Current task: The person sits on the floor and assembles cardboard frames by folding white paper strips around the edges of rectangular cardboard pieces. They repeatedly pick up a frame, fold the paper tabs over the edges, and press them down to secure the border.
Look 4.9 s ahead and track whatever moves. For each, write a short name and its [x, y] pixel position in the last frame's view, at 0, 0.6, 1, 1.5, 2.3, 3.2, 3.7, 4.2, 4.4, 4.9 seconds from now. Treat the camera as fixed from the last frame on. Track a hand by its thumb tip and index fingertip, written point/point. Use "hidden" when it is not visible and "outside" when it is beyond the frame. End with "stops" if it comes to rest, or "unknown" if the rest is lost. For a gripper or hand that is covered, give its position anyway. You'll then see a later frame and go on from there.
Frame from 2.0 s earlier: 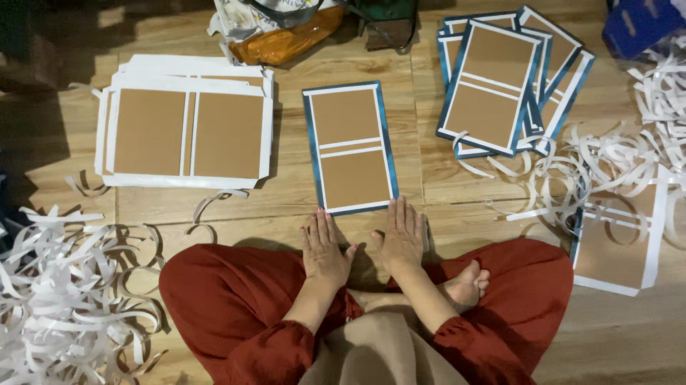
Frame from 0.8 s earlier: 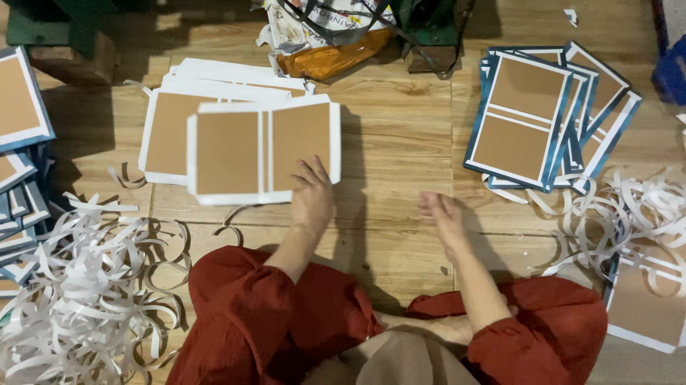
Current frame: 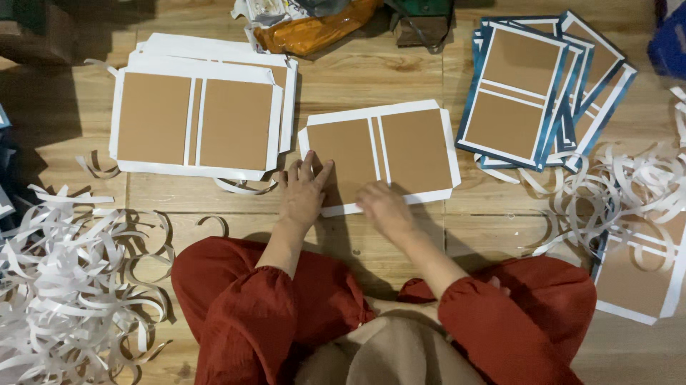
cardboard cover with paper flaps: [378, 153] [380, 157] [381, 158] [378, 158] [367, 165] [367, 166] [370, 162] stops
long white backing strip: hidden hidden [347, 207] [514, 178] [511, 176] [523, 168] hidden hidden hidden hidden
left hand: [322, 195]/[330, 164] [321, 194]/[330, 165] [324, 195]/[331, 165] [317, 204]/[343, 170] [350, 202]/[362, 181] [350, 203]/[361, 181] [356, 204]/[362, 181] [362, 207]/[362, 181] [359, 200]/[362, 181] [357, 195]/[363, 178]
right hand: [358, 205]/[356, 203] [338, 211]/[335, 209] [350, 210]/[350, 204] [556, 185]/[541, 188] [470, 152]/[462, 149] [507, 176]/[514, 170] [472, 190]/[497, 175] [386, 205]/[384, 187] [381, 205]/[386, 184] [360, 236]/[379, 194]

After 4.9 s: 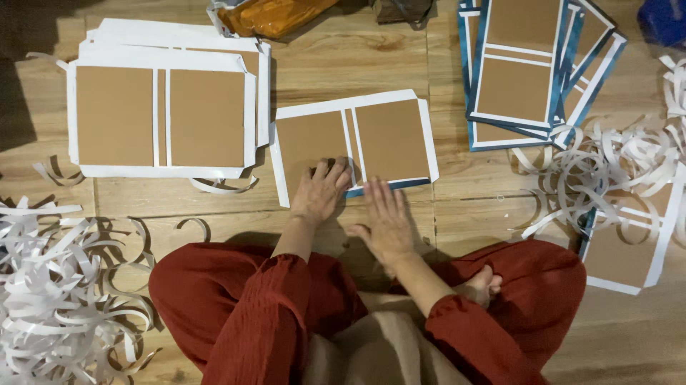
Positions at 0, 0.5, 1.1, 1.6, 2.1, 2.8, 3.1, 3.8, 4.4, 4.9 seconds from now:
cardboard cover with paper flaps: [353, 148] [354, 149] [356, 148] [354, 146] [355, 147] [374, 146] [377, 151] [390, 164] [372, 165] [369, 158]
left hand: [343, 187]/[348, 169] [371, 220]/[368, 180] [364, 231]/[329, 197] [337, 220]/[298, 200] [301, 208]/[273, 190] [316, 200]/[309, 192] [317, 199]/[309, 190] [334, 222]/[323, 206] [353, 235]/[335, 212] [296, 189]/[304, 169]
right hand: [349, 230]/[365, 185] [380, 203]/[409, 168] [377, 215]/[406, 178] [382, 208]/[418, 174] [379, 204]/[404, 171] [345, 237]/[337, 220] [324, 241]/[313, 233] [449, 188]/[447, 187] [411, 174]/[423, 164] [392, 106]/[392, 92]

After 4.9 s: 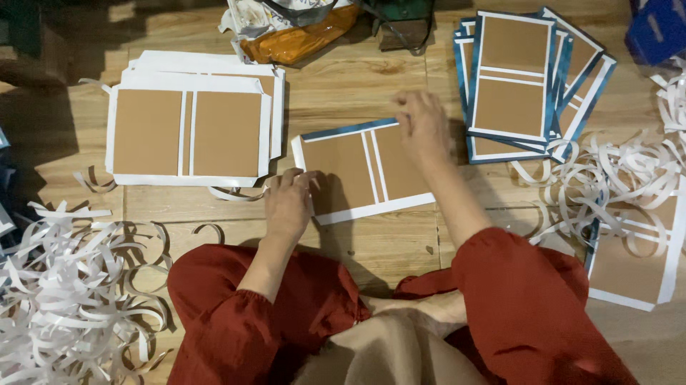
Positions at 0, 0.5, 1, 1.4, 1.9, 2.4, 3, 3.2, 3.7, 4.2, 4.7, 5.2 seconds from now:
cardboard cover with paper flaps: [374, 167] [377, 162] [376, 161] [377, 162] [377, 164] [373, 161] [367, 170] [366, 163] [365, 161] stops
long white backing strip: hidden hidden hidden [394, 195] [461, 204] [538, 231] [519, 224] stops
left hand: [306, 195]/[314, 177] [314, 203]/[323, 171] [313, 204]/[323, 173] [316, 205]/[323, 174] [368, 221]/[368, 183] [366, 216]/[362, 179] [367, 228]/[358, 186] [355, 203]/[355, 181] [359, 203]/[355, 177] [355, 190]/[355, 172] [351, 190]/[353, 171] [380, 223]/[350, 188]
right hand: [395, 120]/[395, 107] [331, 218]/[327, 213] [331, 216]/[331, 214] [413, 192]/[416, 187] [487, 191]/[491, 184] [497, 194]/[501, 195] [432, 186]/[445, 186] [434, 186]/[458, 177] [390, 199]/[389, 176] [385, 184]/[392, 173] [387, 206]/[411, 174] [388, 203]/[422, 172]

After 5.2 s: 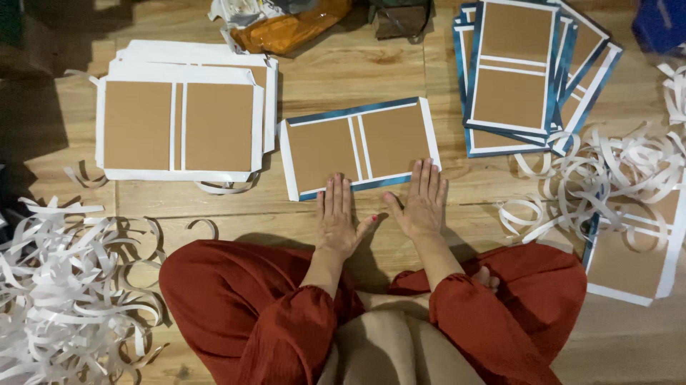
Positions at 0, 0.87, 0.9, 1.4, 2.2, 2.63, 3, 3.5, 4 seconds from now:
cardboard cover with paper flaps: [360, 148] [359, 146] [362, 149] [384, 186] [368, 166] [371, 125] stops
left hand: [376, 215]/[345, 179] [342, 203]/[303, 180] [349, 209]/[311, 187] [337, 201]/[324, 196] [331, 193]/[331, 162] [332, 186]/[323, 152] [340, 192]/[334, 160] stops
right hand: [384, 194]/[419, 162] [408, 176]/[446, 162] [410, 175]/[449, 164] [400, 195]/[416, 193] [397, 156]/[400, 145] [364, 179]/[365, 175] [350, 207]/[352, 209] [350, 211]/[354, 209] [353, 203]/[354, 203]

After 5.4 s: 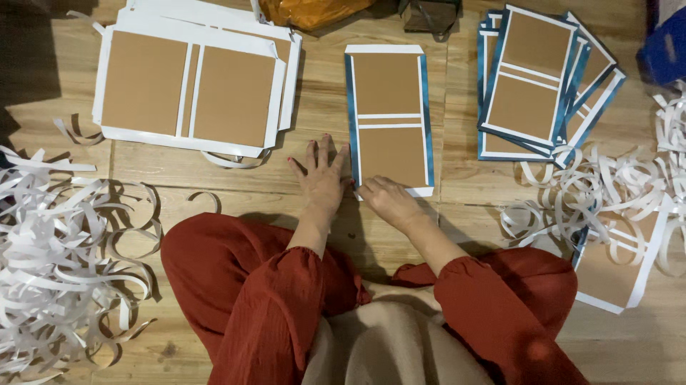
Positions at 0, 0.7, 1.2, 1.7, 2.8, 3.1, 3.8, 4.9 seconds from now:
short white backing strip: hidden hidden [393, 190] [610, 185] [489, 133] stops
left hand: [348, 181]/[346, 147] [350, 181]/[346, 147] [347, 181]/[345, 147] [351, 183]/[346, 146] [377, 193]/[370, 163] [376, 189]/[367, 175] [367, 178]/[369, 159] [347, 147]/[348, 128]
right hand: [363, 197]/[365, 193] [380, 192]/[384, 189] [359, 193]/[359, 191] [595, 185]/[597, 184] [406, 197]/[419, 165] [406, 186]/[420, 164] [387, 204]/[415, 171] [418, 185]/[456, 140]

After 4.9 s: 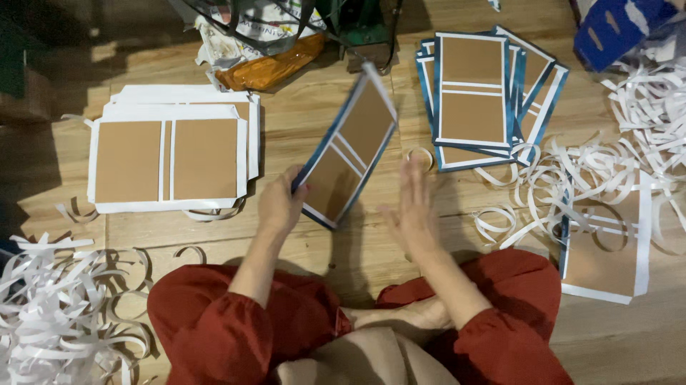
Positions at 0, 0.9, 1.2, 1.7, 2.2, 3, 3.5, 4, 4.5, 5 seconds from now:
cardboard cover with paper flaps: [347, 152] [345, 146] [347, 147] [347, 144] [346, 145] [346, 147] [338, 151] [335, 160] stops
short white backing strip: hidden hidden hidden hidden [345, 205] [530, 192] [368, 158] stops
left hand: [308, 188]/[307, 171] [325, 209]/[326, 185] [327, 211]/[327, 186] [324, 212]/[326, 186] [327, 212]/[326, 186] [326, 212]/[327, 186] [346, 238]/[326, 192] [345, 227]/[335, 198] [336, 215]/[331, 207] [365, 262]/[359, 219]
right hand: [378, 211]/[401, 164] [335, 224]/[337, 221] [335, 222]/[337, 219] [336, 217]/[338, 217] [335, 221]/[341, 219] [546, 187]/[540, 186] [383, 192]/[395, 189] [367, 236]/[372, 193] [367, 217]/[372, 193] [368, 228]/[371, 204]

